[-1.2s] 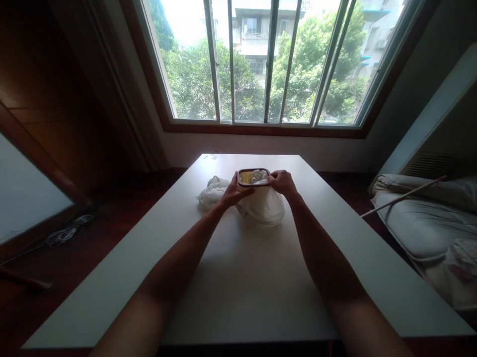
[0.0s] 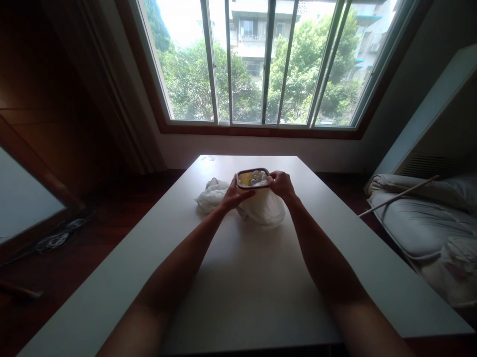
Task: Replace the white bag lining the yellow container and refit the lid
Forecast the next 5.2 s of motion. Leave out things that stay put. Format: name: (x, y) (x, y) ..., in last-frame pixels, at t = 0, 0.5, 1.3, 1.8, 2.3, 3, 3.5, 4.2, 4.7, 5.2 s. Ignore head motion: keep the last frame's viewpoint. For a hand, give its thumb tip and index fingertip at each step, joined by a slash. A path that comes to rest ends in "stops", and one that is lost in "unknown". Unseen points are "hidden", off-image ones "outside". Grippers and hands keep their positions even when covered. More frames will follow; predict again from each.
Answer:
red ring-shaped lid: (253, 178) (255, 176) (259, 170) (267, 163) (286, 154) (283, 176) (283, 187) (286, 198) (292, 202) (292, 202)
left hand: (255, 192)/(246, 174) (256, 192)/(240, 169) (257, 192)/(248, 171) (253, 199)/(240, 168) (256, 191)/(257, 188) (252, 188)/(248, 190) (250, 187)/(246, 190) (250, 187)/(247, 190) (251, 188)/(249, 174) (228, 181)/(227, 196)
right hand: (269, 177)/(267, 178) (270, 176)/(270, 174) (274, 169)/(272, 164) (280, 164)/(281, 161) (294, 161)/(294, 162) (291, 182)/(293, 181) (288, 201)/(291, 197) (290, 204)/(288, 200) (278, 180)/(279, 189) (274, 183)/(282, 192)

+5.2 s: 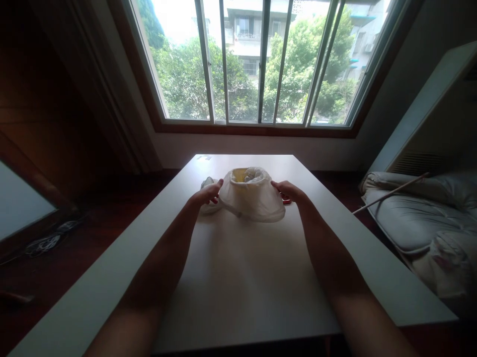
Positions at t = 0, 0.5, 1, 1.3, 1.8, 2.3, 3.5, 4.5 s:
white drawstring trash bag: (252, 197) (253, 194) (254, 194) (255, 192) (252, 190) (249, 180) (247, 170) (245, 188)
left hand: (223, 180)/(222, 194) (224, 182)/(226, 186) (225, 193)/(221, 201) (228, 194)/(224, 200) (232, 200)/(228, 202) (221, 180)/(219, 184) (205, 168)/(216, 162) (216, 195)/(214, 191)
right hand: (268, 181)/(276, 190) (270, 181)/(270, 184) (271, 175)/(266, 176) (271, 174)/(267, 176) (273, 168)/(269, 172) (269, 164)/(269, 170) (282, 175)/(275, 166) (269, 163)/(270, 164)

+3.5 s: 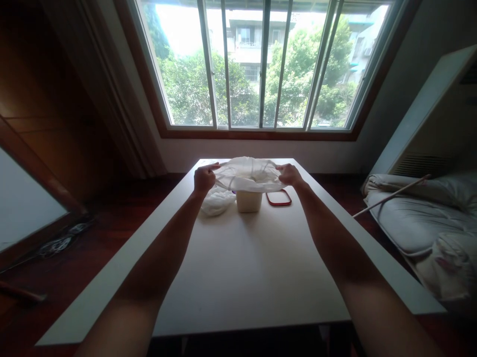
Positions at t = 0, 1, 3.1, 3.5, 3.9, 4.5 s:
white drawstring trash bag: (249, 176) (250, 190) (243, 180) stops
left hand: (212, 173)/(221, 167) (221, 197)/(219, 194) (207, 185)/(205, 181) (221, 175)/(221, 169) (238, 168)/(243, 167) (247, 195)/(231, 159)
right hand: (281, 179)/(275, 170) (269, 168)/(270, 169) (285, 171)/(285, 169) (262, 171)/(260, 161) (234, 189)/(236, 174) (253, 181)/(250, 181)

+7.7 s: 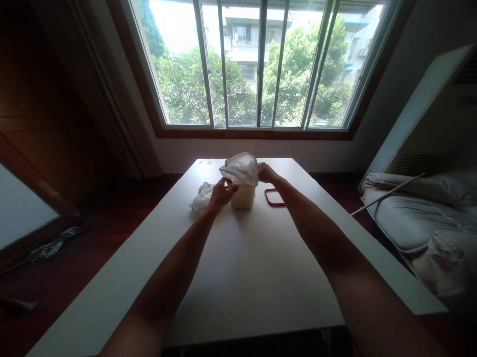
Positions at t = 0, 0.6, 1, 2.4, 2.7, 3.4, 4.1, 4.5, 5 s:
white drawstring trash bag: (241, 169) (234, 166) (232, 159) (257, 134) (263, 132) (258, 175) (253, 195) (251, 195) (249, 196)
yellow plastic container: (243, 195) (239, 194) (237, 193) (237, 190) (232, 189) (230, 186) (232, 193) stops
left hand: (238, 188)/(232, 185) (236, 187)/(231, 184) (236, 188)/(230, 183) (232, 186)/(227, 182) (228, 185)/(223, 180) (223, 183)/(215, 174) (244, 186)/(239, 186) (235, 183)/(231, 188) (233, 179)/(230, 185)
right hand: (251, 176)/(251, 176) (245, 162)/(244, 162) (245, 153)/(243, 152) (270, 114)/(272, 119) (276, 114)/(277, 119) (271, 158)/(268, 155) (262, 187)/(256, 181) (262, 195)/(257, 179) (246, 198)/(245, 185)

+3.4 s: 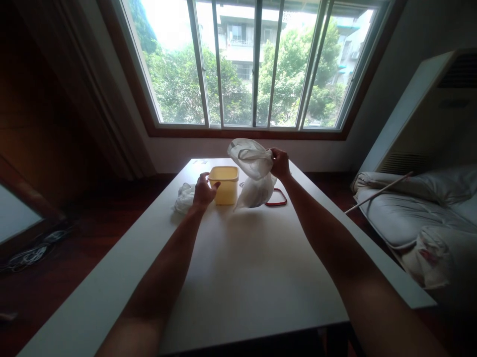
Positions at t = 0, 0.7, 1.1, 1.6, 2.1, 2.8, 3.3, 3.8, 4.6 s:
white drawstring trash bag: (253, 175) (249, 195) (246, 195) (244, 196) (249, 190) (254, 185) (255, 190) (255, 192) (258, 194)
left hand: (218, 183)/(210, 174) (239, 186)/(234, 186) (230, 183)/(226, 188) (228, 179)/(225, 185) (222, 176)/(220, 185) (197, 176)/(197, 179) (197, 176)/(193, 165) (229, 209)/(224, 170) (221, 191)/(215, 195)
right hand: (267, 158)/(263, 154) (257, 187)/(252, 181) (258, 195)/(252, 179) (242, 198)/(241, 185) (267, 181)/(266, 183) (299, 175)/(298, 176) (301, 168)/(296, 172) (283, 172)/(290, 162) (292, 180)/(288, 176)

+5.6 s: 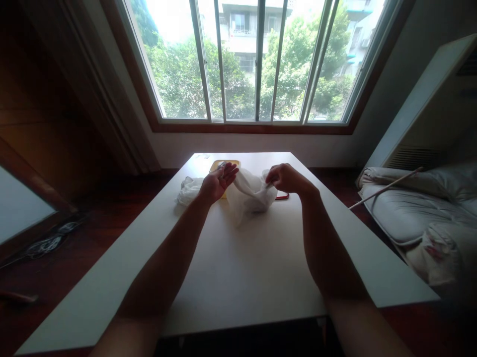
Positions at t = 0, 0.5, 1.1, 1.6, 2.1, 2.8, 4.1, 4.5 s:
white drawstring trash bag: (251, 193) (254, 200) (255, 205) (258, 201) (259, 200) (261, 198) (257, 194) (257, 194)
left hand: (224, 167)/(230, 165) (251, 181)/(253, 184) (253, 188)/(251, 199) (248, 182)/(250, 173) (244, 179)/(242, 189) (244, 173)/(249, 179) (224, 170)/(223, 174) (223, 170)/(220, 174)
right hand: (276, 183)/(266, 185) (255, 191)/(248, 185) (249, 184)/(249, 182) (249, 176)/(248, 177) (251, 173)/(250, 173) (245, 179)/(248, 182) (275, 167)/(276, 171) (279, 167)/(280, 170)

